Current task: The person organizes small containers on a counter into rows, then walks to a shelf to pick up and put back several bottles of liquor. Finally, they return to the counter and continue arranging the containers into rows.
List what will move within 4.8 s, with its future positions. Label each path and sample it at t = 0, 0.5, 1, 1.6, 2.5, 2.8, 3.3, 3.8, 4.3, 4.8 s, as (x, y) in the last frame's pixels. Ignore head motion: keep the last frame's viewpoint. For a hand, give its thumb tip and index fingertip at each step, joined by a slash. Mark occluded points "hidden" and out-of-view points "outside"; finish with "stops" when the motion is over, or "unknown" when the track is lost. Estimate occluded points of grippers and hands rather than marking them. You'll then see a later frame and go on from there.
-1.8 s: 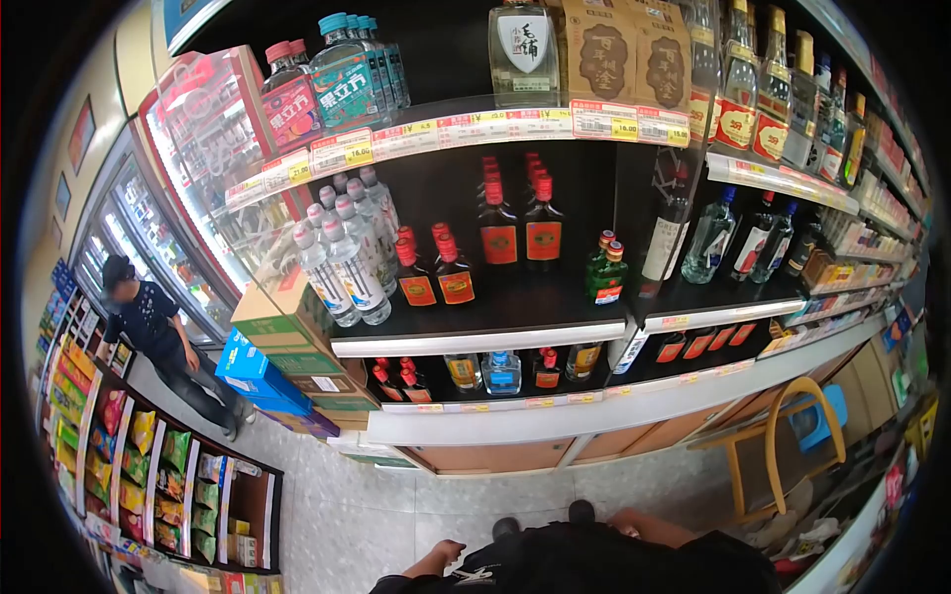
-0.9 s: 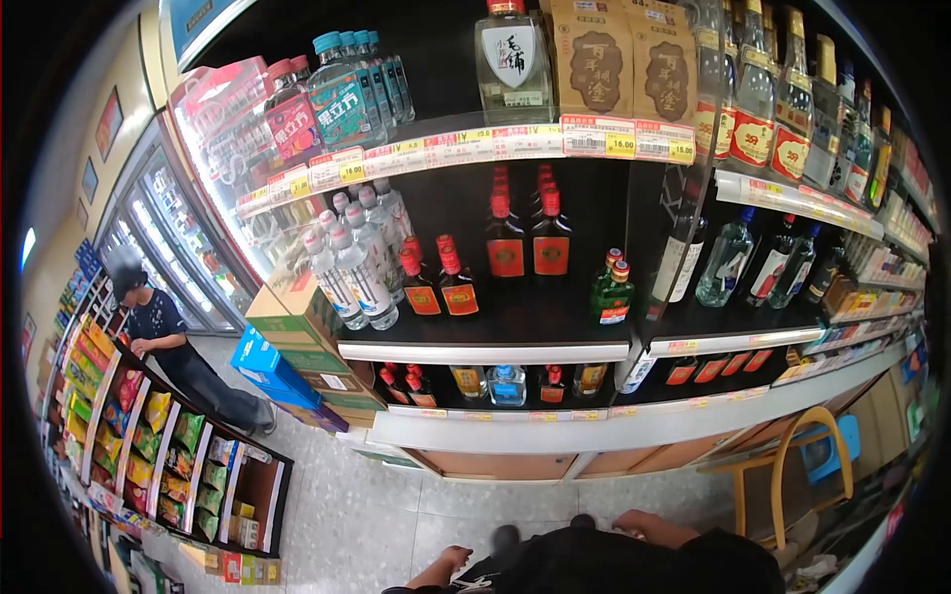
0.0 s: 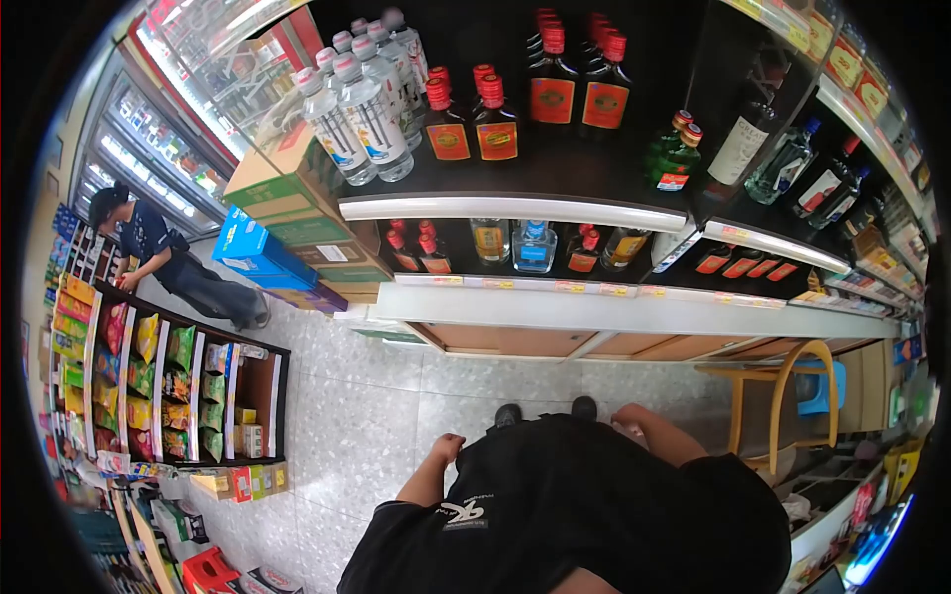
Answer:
left hand: (465, 438)/(463, 444) (440, 435)/(437, 438) (444, 418)/(443, 421) (441, 428)/(438, 433) (487, 412)/(480, 414) (490, 409)/(480, 411) (478, 374)/(465, 384) (388, 170)/(371, 158) (363, 85)/(344, 56) (356, 102)/(333, 78)
right hand: (611, 422)/(618, 426) (585, 424)/(590, 427) (589, 433)/(595, 438) (580, 447)/(586, 449) (615, 449)/(615, 450) (632, 450)/(629, 445) (635, 454)/(626, 440) (636, 443)/(631, 440) (625, 430)/(626, 434) (604, 457)/(603, 453)

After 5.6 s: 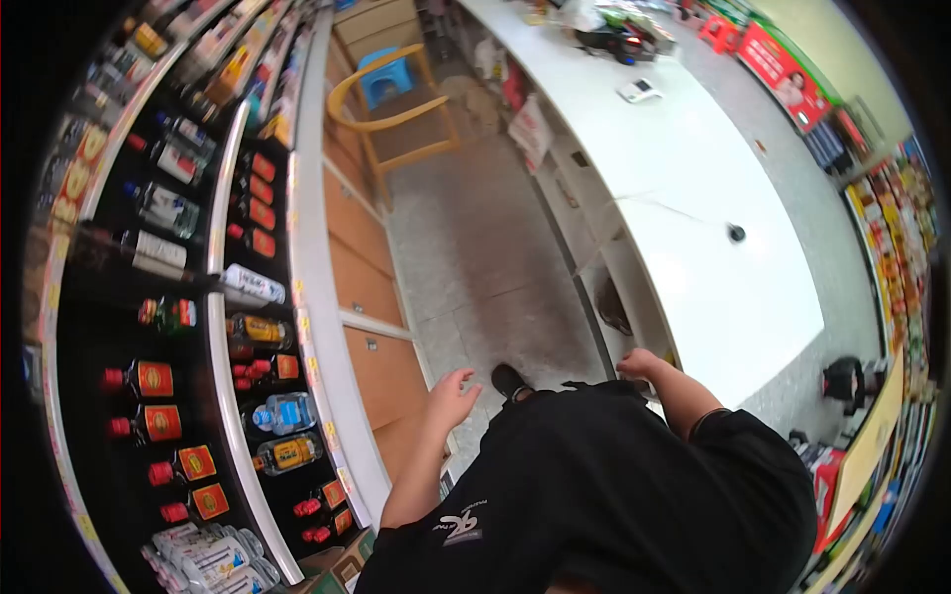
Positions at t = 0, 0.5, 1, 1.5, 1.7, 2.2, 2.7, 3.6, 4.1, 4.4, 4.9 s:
left hand: (481, 387)/(474, 373) (645, 443)/(641, 429) (664, 471)/(657, 459) (719, 447)/(711, 442) (757, 439)/(749, 434) (805, 426)/(798, 424) (825, 365)/(819, 364) (817, 204)/(812, 203) (780, 123)/(772, 121) (761, 100)/(755, 100) (732, 71)/(727, 73)
right hand: (616, 369)/(623, 370) (664, 437)/(667, 438) (701, 439)/(698, 438) (745, 385)/(742, 385) (765, 372)/(762, 372) (819, 408)/(814, 407) (845, 334)/(840, 332) (824, 196)/(820, 197) (789, 126)/(788, 129) (761, 89)/(759, 90) (723, 54)/(720, 55)

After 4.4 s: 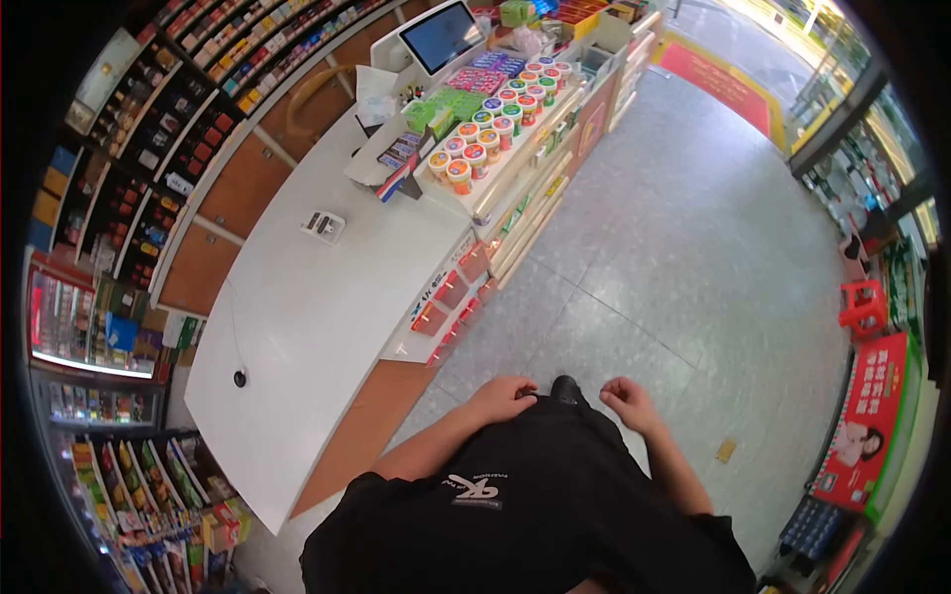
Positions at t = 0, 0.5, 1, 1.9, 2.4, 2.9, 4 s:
left hand: (532, 401)/(532, 388) (539, 307)/(535, 301) (495, 186)/(489, 180) (543, 202)/(534, 209) (561, 155)/(550, 149) (562, 109)/(567, 110) (629, 74)/(622, 67)
right hand: (601, 395)/(604, 394) (579, 268)/(581, 265) (567, 184)/(568, 184) (582, 140)/(568, 137) (586, 109)/(567, 91) (644, 79)/(626, 84) (668, 48)/(664, 48)

